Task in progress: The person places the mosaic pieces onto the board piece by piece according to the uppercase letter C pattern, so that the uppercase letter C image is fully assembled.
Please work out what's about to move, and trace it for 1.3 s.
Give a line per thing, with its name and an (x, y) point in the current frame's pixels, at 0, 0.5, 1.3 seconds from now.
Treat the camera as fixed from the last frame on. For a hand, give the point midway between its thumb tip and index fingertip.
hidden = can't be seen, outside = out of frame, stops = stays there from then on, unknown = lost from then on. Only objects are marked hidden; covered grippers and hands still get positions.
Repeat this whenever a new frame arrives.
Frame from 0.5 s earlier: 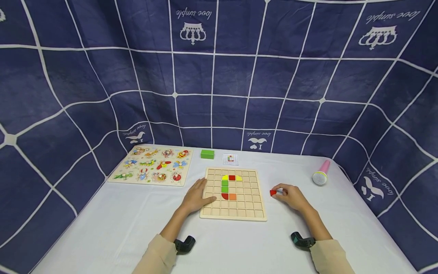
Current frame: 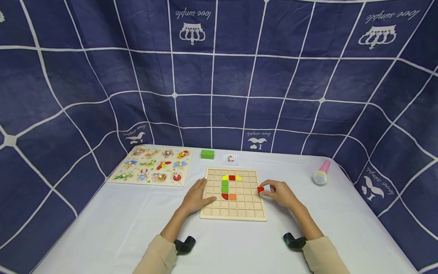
red mosaic piece: (261, 190) (243, 194) (241, 196)
right hand: (258, 193) (240, 198) (238, 200)

